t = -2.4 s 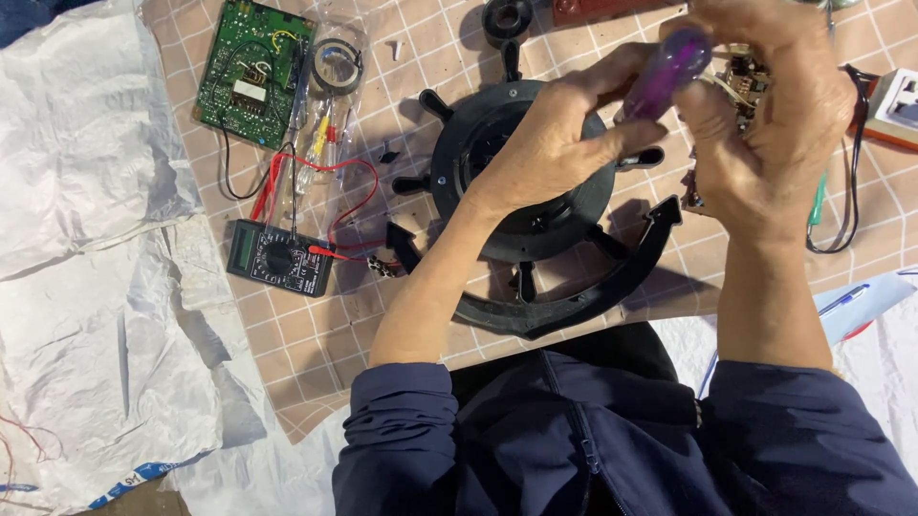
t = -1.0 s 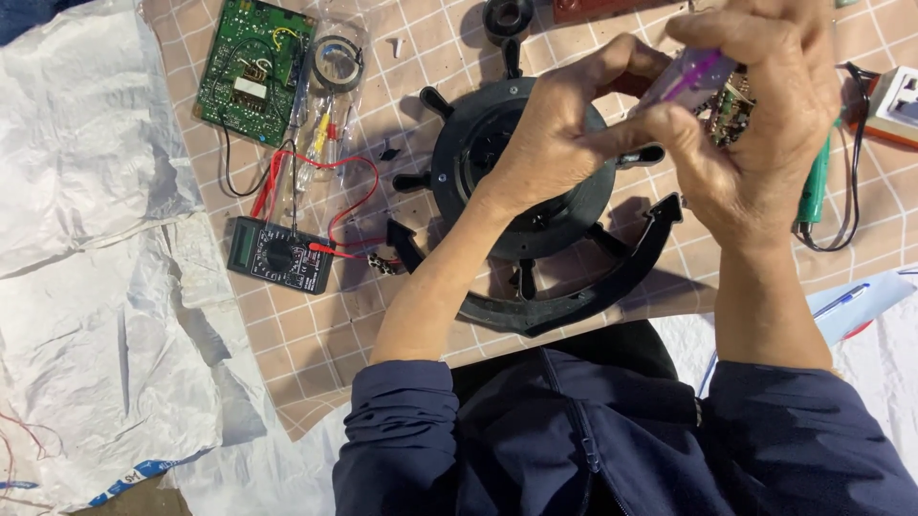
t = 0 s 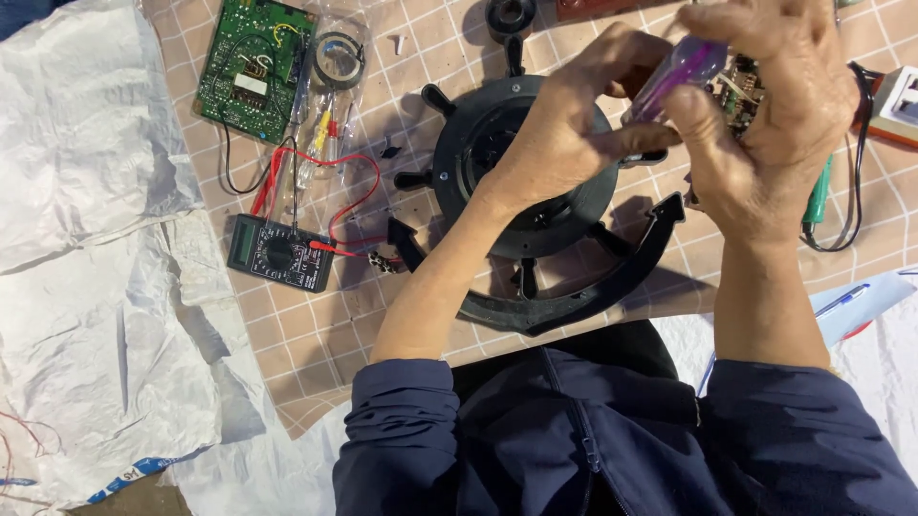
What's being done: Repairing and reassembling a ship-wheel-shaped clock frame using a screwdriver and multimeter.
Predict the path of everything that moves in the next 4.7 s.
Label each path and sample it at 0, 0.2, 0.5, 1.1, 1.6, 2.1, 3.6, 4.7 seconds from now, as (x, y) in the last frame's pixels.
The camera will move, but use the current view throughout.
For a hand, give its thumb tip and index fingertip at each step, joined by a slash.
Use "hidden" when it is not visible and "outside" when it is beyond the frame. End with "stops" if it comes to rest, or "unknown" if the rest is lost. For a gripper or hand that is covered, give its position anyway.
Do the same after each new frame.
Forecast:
left hand: (680, 150)/(680, 73) (667, 126)/(679, 83) (670, 141)/(683, 93) (668, 139)/(675, 89) (677, 142)/(680, 77) (672, 145)/(677, 72) (669, 135)/(680, 90) (661, 138)/(670, 91)
right hand: (652, 86)/(689, 21) (677, 79)/(702, 3) (665, 80)/(708, 3) (660, 88)/(687, 18) (631, 100)/(667, 30) (645, 81)/(682, 12) (669, 76)/outside (617, 120)/(666, 15)

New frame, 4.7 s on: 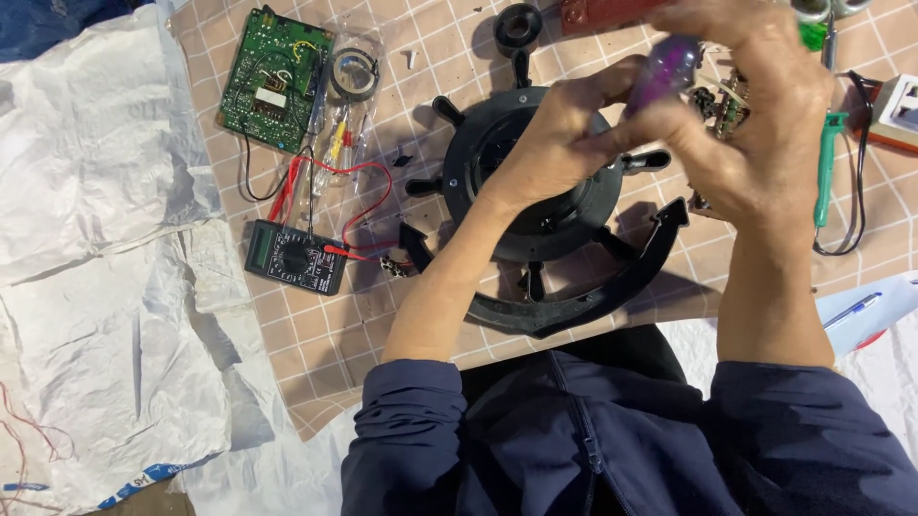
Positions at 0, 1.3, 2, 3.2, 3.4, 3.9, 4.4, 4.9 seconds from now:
purple-handled screwdriver: (657, 83) (685, 99) (667, 96) (679, 103) (679, 89) (660, 78) (665, 86) (742, 89)
left hand: (661, 142)/(670, 97) (689, 155)/(702, 82) (687, 156)/(676, 90) (676, 157)/(662, 114) (659, 156)/(669, 90) (647, 144)/(657, 88) (654, 155)/(649, 101) (628, 160)/(624, 135)
right hand: (617, 125)/(663, 26) (681, 95)/(712, 44) (679, 89)/(701, 25) (666, 129)/(695, 37) (669, 109)/(713, 22) (664, 98)/(684, 31) (629, 132)/(655, 46) (721, 92)/(726, 61)

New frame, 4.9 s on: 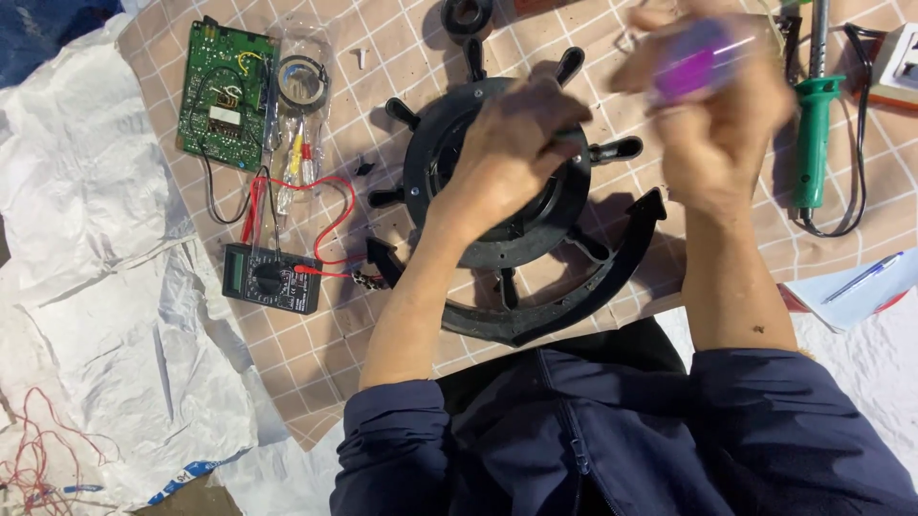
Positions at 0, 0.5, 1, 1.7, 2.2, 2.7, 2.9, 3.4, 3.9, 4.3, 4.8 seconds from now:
purple-handled screwdriver: (691, 69) (737, 56) (718, 50) (724, 44) (722, 41) (716, 45) (717, 44) (714, 46) (713, 46) stops
left hand: (592, 149)/(582, 124) (576, 141)/(578, 136) (580, 135)/(573, 140) (560, 135)/(565, 145) (573, 147)/(572, 145) (571, 158)/(586, 129) (580, 151)/(584, 137) (575, 146)/(574, 138) (587, 136)/(577, 131) (584, 131)/(576, 133) (333, 137)/(339, 128)
right hand: (672, 71)/(665, 40) (750, 63)/outside (743, 50)/outside (735, 32)/outside (736, 27)/outside (727, 30)/outside (732, 23)/outside (725, 24)/outside (721, 26)/outside (722, 30)/outside (714, 25)/outside

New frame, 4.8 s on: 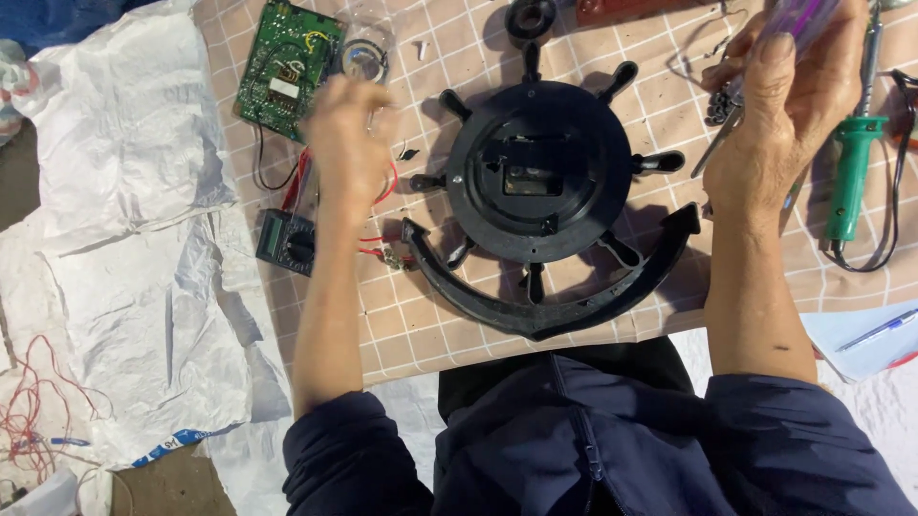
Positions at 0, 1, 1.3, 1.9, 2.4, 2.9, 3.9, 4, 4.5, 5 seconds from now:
purple-handled screwdriver: (760, 60) (759, 57) (766, 58) (849, 44) (850, 54) (856, 51) (836, 47) (822, 28) outside outside
left hand: (385, 115)/(392, 107) outside outside (551, 155)/(563, 141) (501, 97)/(502, 99) (589, 196)/(593, 114) (582, 249)/(592, 173) (568, 191)/(565, 126) (527, 60)/outside (527, 56)/outside
right hand: (771, 40)/outside (761, 41)/outside (765, 38)/outside outside outside outside (917, 22)/outside outside (482, 15)/outside (480, 21)/outside

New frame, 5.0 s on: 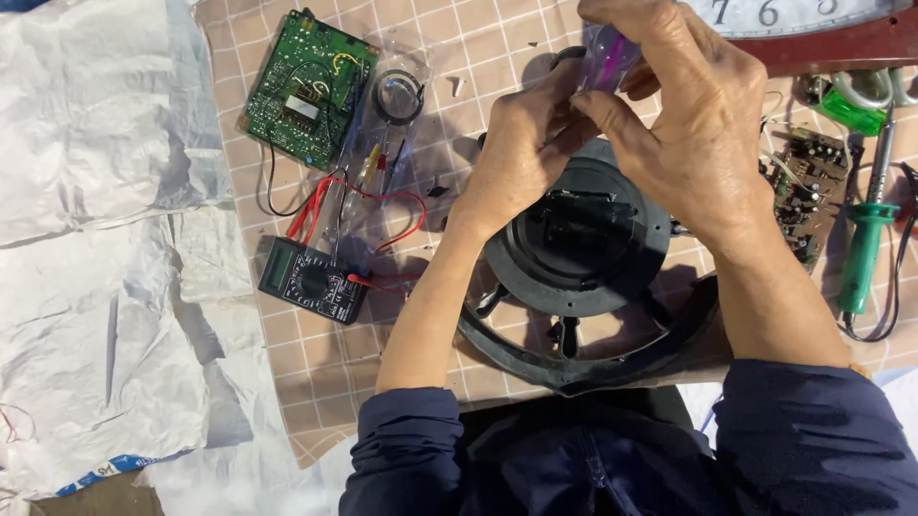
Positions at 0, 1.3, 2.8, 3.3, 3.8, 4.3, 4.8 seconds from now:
purple-handled screwdriver: (604, 64) (605, 70) (613, 70) (620, 61) (632, 67) (600, 87) (622, 69)
left hand: (594, 127)/(604, 69) (595, 128)/(601, 66) (605, 130)/(606, 81) (610, 130)/(619, 81) (629, 124)/(623, 77) (608, 125)/(615, 75) (619, 114)/(623, 52)
right hand: (570, 94)/(587, 9) (572, 94)/(587, 10) (565, 82)/(597, 14) (585, 68)/(613, 2) (598, 46)/(648, 5) (593, 77)/(583, 46) (604, 73)/(609, 21)

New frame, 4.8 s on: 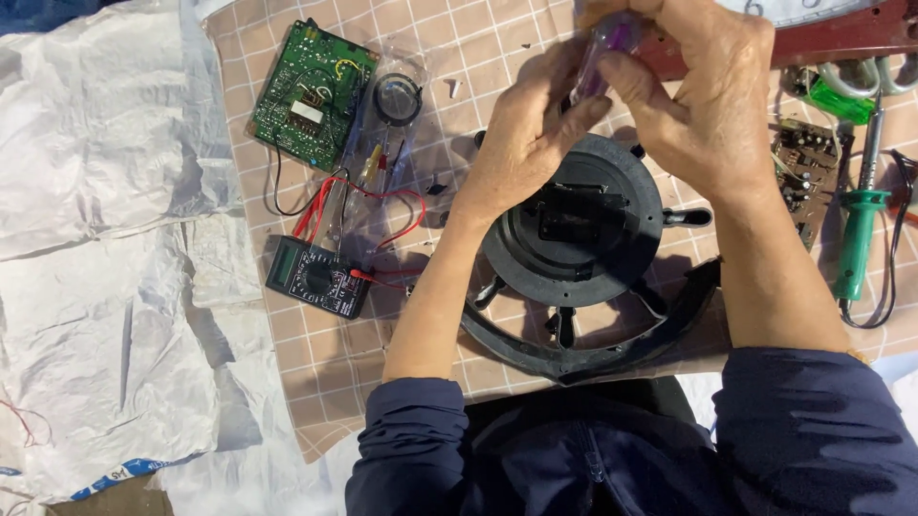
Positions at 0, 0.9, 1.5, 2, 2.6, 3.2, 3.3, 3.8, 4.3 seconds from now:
purple-handled screwdriver: (602, 60) (600, 64) (590, 59) (588, 54) (589, 55) (577, 59) (599, 56) (574, 61) (590, 63)
left hand: (603, 105)/(604, 44) (604, 115)/(599, 69) (587, 103)/(594, 55) (591, 106)/(594, 51) (590, 107)/(579, 57) (577, 104)/(582, 63) (589, 111)/(591, 75) (593, 109)/(592, 58) (594, 103)/(594, 60)
right hand: (585, 64)/(585, 12) (573, 77)/(596, 38) (599, 62)/(593, 15) (588, 64)/(589, 8) (548, 65)/(593, 12) (584, 65)/(585, 0) (564, 72)/(581, 22) (577, 69)/(597, 9) (603, 58)/outside

